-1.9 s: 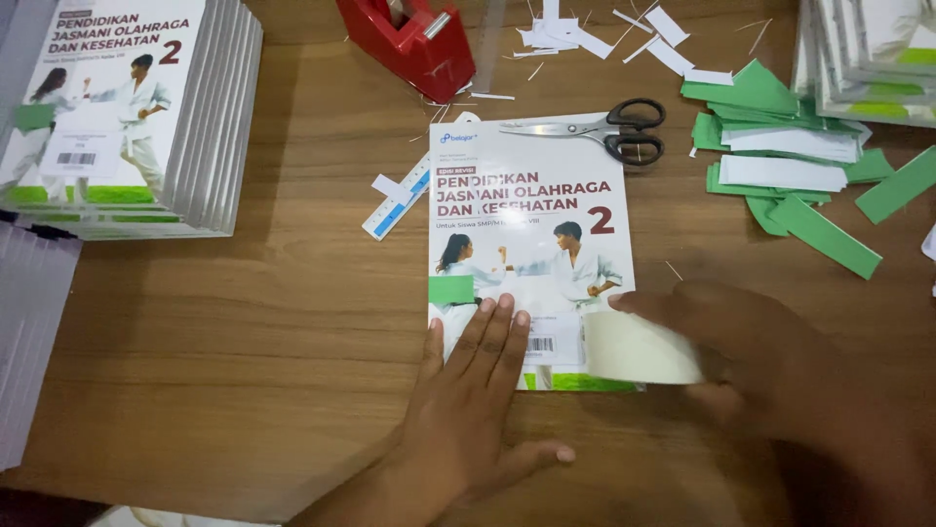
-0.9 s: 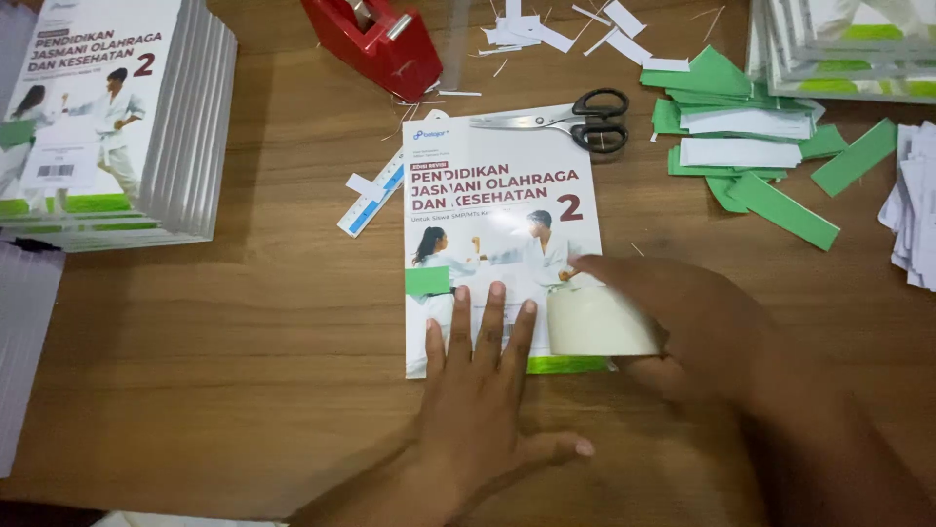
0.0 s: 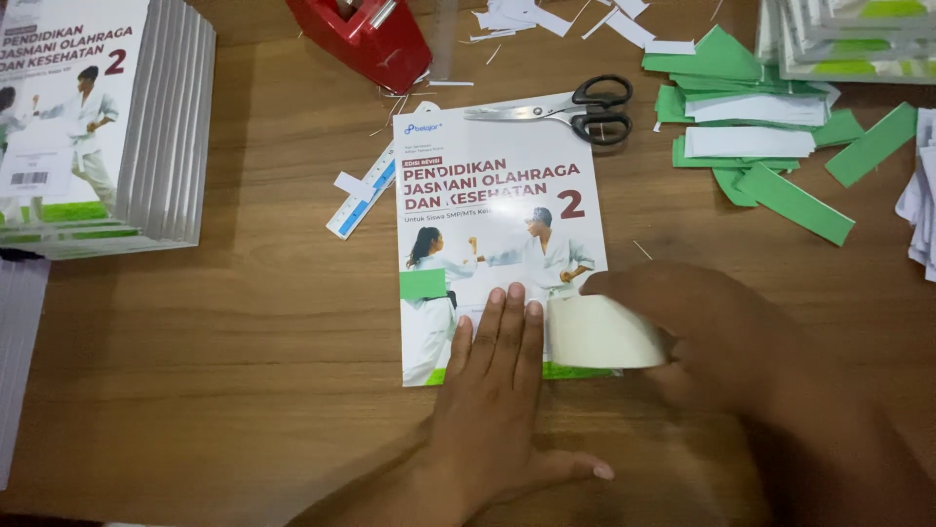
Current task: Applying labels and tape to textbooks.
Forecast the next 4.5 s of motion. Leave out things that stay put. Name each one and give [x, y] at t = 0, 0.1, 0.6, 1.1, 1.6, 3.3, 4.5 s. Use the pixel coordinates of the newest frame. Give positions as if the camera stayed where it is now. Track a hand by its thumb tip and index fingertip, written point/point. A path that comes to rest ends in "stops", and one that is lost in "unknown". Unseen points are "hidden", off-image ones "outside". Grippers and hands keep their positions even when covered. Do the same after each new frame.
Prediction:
roll of clear packing tape: [605, 332] [616, 328] [618, 329] [620, 327] [626, 324] [636, 312] [636, 304]
black-handled scissors: [559, 111] [559, 111] [559, 111] [559, 111] [559, 111] [703, 506] [607, 419]
left hand: [608, 473]/[533, 306] [607, 472]/[531, 307] [621, 477]/[536, 304] [635, 467]/[547, 307] [571, 347]/[592, 287] [577, 305]/[581, 301] [584, 294]/[583, 302]
right hand: [643, 370]/[591, 292] [657, 365]/[605, 286] [647, 369]/[598, 295] [652, 367]/[594, 272] [667, 308]/[625, 234] [714, 510]/[709, 496] [605, 458]/[605, 488]

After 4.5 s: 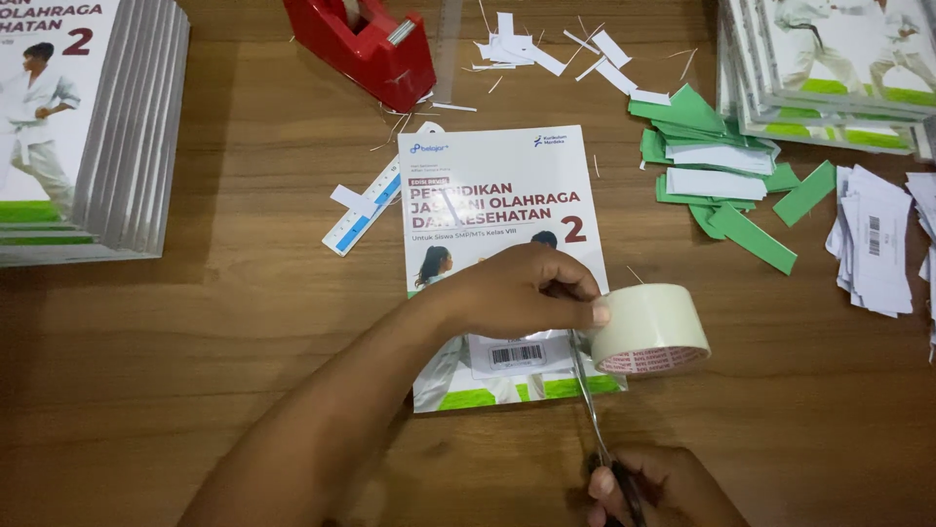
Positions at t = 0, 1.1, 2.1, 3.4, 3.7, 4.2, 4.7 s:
roll of clear packing tape: [648, 329] [647, 330] [648, 331] [658, 314] [597, 207] [599, 206] [585, 216]
black-handled scissors: [600, 439] [598, 441] [600, 437] [599, 431] [600, 436] [703, 410] [629, 194]
left hand: [601, 319]/[591, 325] [600, 320]/[587, 326] [600, 323]/[586, 330] [608, 299]/[620, 302] [565, 246]/[588, 230] [565, 258]/[588, 230] [466, 268]/[471, 237]
right hand: [597, 478]/[596, 508] [598, 478]/[596, 507] [593, 468]/[585, 495] [596, 471]/[591, 490] [595, 470]/[596, 495] [702, 447]/[670, 411] [656, 272]/[671, 227]

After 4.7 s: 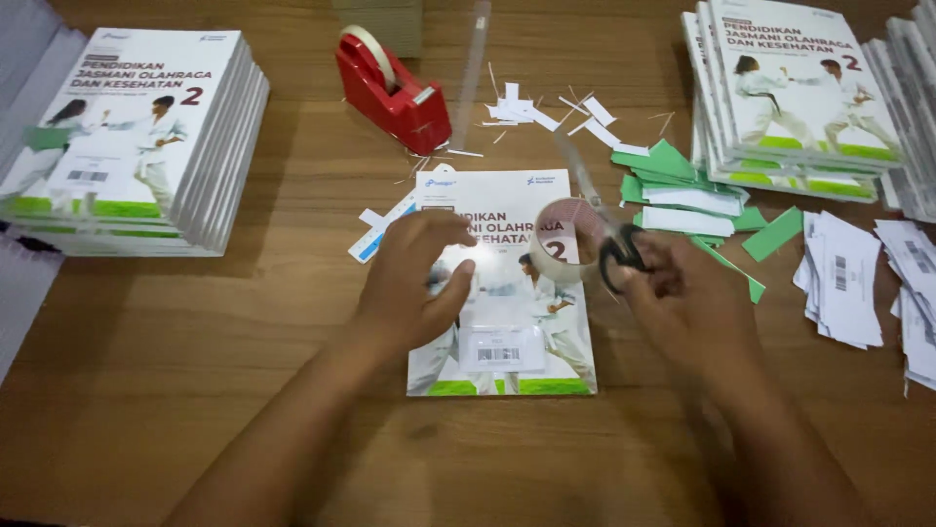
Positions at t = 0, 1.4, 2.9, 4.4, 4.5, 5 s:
left hand: [468, 268]/[473, 243] [470, 404]/[470, 285] [472, 416]/[477, 284] stops
right hand: [623, 281]/[637, 247] [511, 445]/[538, 339] [554, 379]/[575, 369] [538, 327]/[566, 335] [551, 333]/[578, 341] [557, 381]/[587, 375]

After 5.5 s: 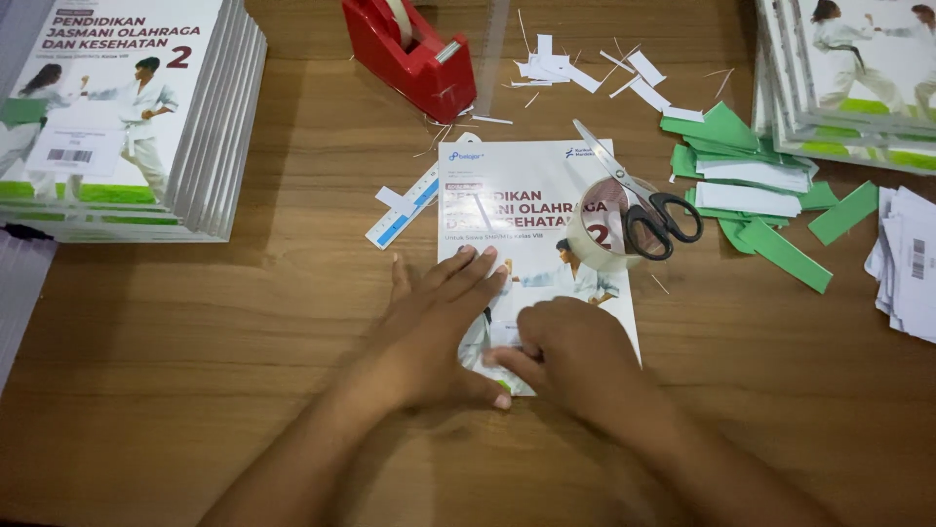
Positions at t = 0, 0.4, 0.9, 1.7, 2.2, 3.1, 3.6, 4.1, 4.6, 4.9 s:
roll of clear packing tape: [614, 225] [614, 225] [597, 224] [602, 244] [598, 244] [564, 89] stops
black-handled scissors: [633, 189] [634, 201] [625, 189] [631, 152] stops
small white and blue ruler: [418, 196] [418, 196] [418, 196] [418, 196] [418, 196] [418, 196] [418, 196] [439, 168] [414, 170] [414, 170]
left hand: [504, 413]/[503, 271] [524, 370]/[507, 274] [602, 293]/[599, 231] [629, 303]/[575, 191] [609, 302]/[543, 191] [600, 297]/[567, 223] [545, 307]/[545, 228] [436, 175]/[441, 125] [497, 308]/[444, 259] [480, 285]/[459, 235]
right hand: [494, 361]/[543, 364] [627, 273]/[643, 252] [643, 247]/[672, 207] [634, 203]/[652, 181] [622, 289]/[615, 263] [582, 127]/[559, 91] [579, 288]/[583, 239] [585, 276]/[583, 236] [582, 287]/[594, 246] [588, 290]/[606, 246]

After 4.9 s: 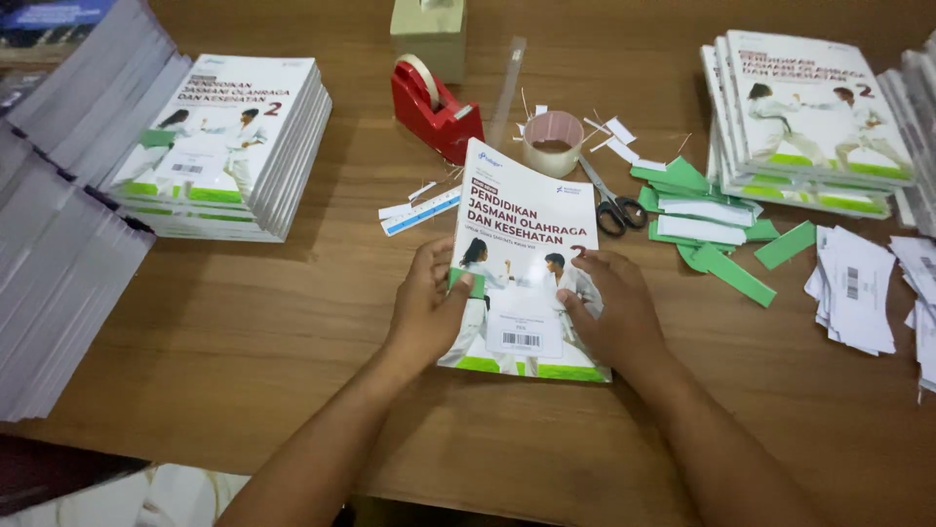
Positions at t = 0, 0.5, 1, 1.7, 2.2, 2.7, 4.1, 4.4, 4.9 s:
karate-cover textbook with barcode and green label: [524, 265] [537, 224] [540, 233] [318, 112] [182, 97] [192, 97] [213, 124] stops
small white and blue ruler: [434, 206] [434, 206] [434, 206] [434, 206] [434, 206] [434, 206] [438, 189] [458, 220] [467, 237]
small white paper scrap: [395, 211] [395, 211] [395, 211] [395, 211] [395, 211] [395, 211] [393, 191] [411, 162] [422, 177]
left hand: [469, 277]/[455, 240] [441, 262]/[432, 217] [429, 250]/[426, 211] [138, 192]/[118, 184] [140, 179]/[89, 170] [168, 166]/[100, 165] [412, 224]/[419, 194] [442, 197]/[436, 184] [522, 307]/[526, 266]
right hand: [560, 294]/[576, 260] [528, 336]/[580, 290] [591, 310]/[592, 288] [347, 138]/[358, 135] [212, 113]/[233, 119] [234, 144]/[268, 113] [440, 234]/[443, 203] [456, 268]/[454, 232] [567, 268]/[561, 249]

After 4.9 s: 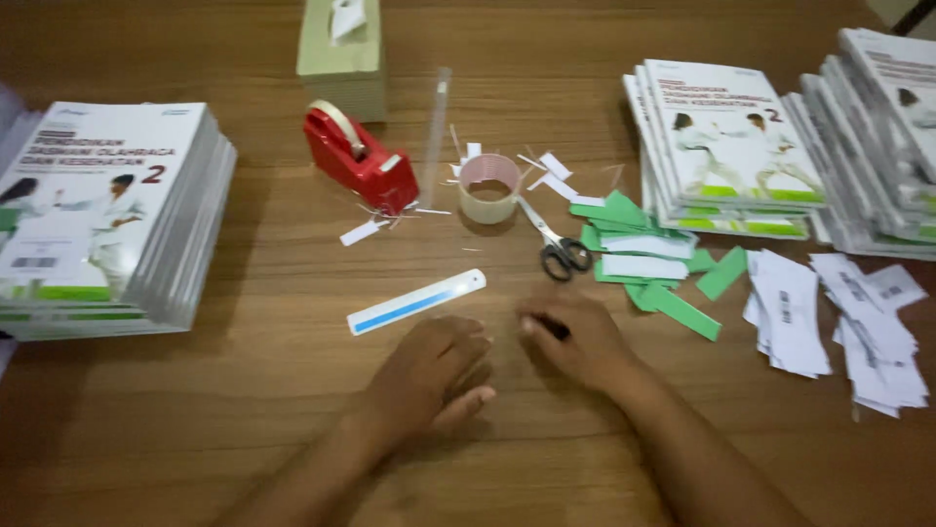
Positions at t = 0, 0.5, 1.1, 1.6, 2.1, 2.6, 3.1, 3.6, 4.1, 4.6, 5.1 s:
karate-cover textbook without labels: [731, 129] [731, 129] [731, 129] [731, 129] [731, 129] [722, 156] [610, 256] [518, 447] [512, 429] [510, 423] [495, 350]
left hand: [489, 393]/[488, 345] [655, 335]/[647, 272] [706, 267]/[701, 225] [708, 259]/[702, 219] [713, 263]/[712, 217] [649, 332]/[649, 276] [358, 280]/[461, 283] [413, 469]/[406, 423] [421, 450]/[378, 376] [508, 489]/[479, 380] [489, 401]/[468, 311]
right hand: [529, 331]/[521, 310] [663, 218]/[677, 200] [677, 197]/[720, 164] [673, 195]/[695, 178] [658, 208]/[701, 174] [699, 226]/[689, 184] [735, 352]/[708, 331] outside/[621, 518] outside/[626, 471] [522, 450]/[515, 375] [505, 369]/[499, 307]

